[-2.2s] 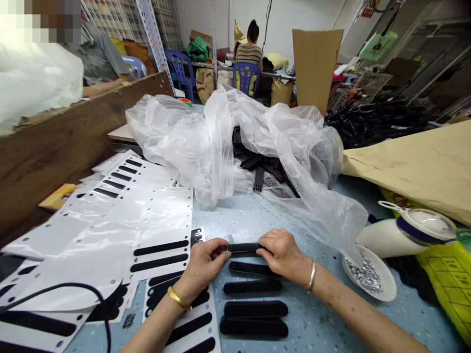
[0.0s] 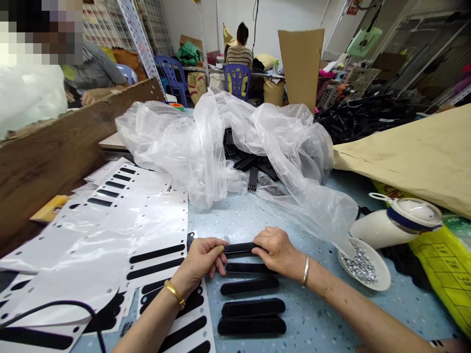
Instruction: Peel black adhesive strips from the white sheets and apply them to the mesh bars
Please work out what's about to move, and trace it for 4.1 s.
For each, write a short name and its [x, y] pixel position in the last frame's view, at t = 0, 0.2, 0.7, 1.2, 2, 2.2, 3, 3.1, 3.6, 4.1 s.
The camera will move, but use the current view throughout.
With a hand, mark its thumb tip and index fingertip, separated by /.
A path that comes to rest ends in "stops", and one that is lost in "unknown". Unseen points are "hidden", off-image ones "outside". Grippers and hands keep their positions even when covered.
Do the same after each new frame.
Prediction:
right hand: [254, 250]/[256, 251] [254, 249]/[257, 252] [254, 249]/[256, 251] [255, 248]/[253, 248] [259, 249]/[254, 250] [261, 250]/[253, 247] [275, 235]/[270, 238] [269, 238]/[267, 239] [251, 241]/[262, 247] [261, 241]/[268, 250]

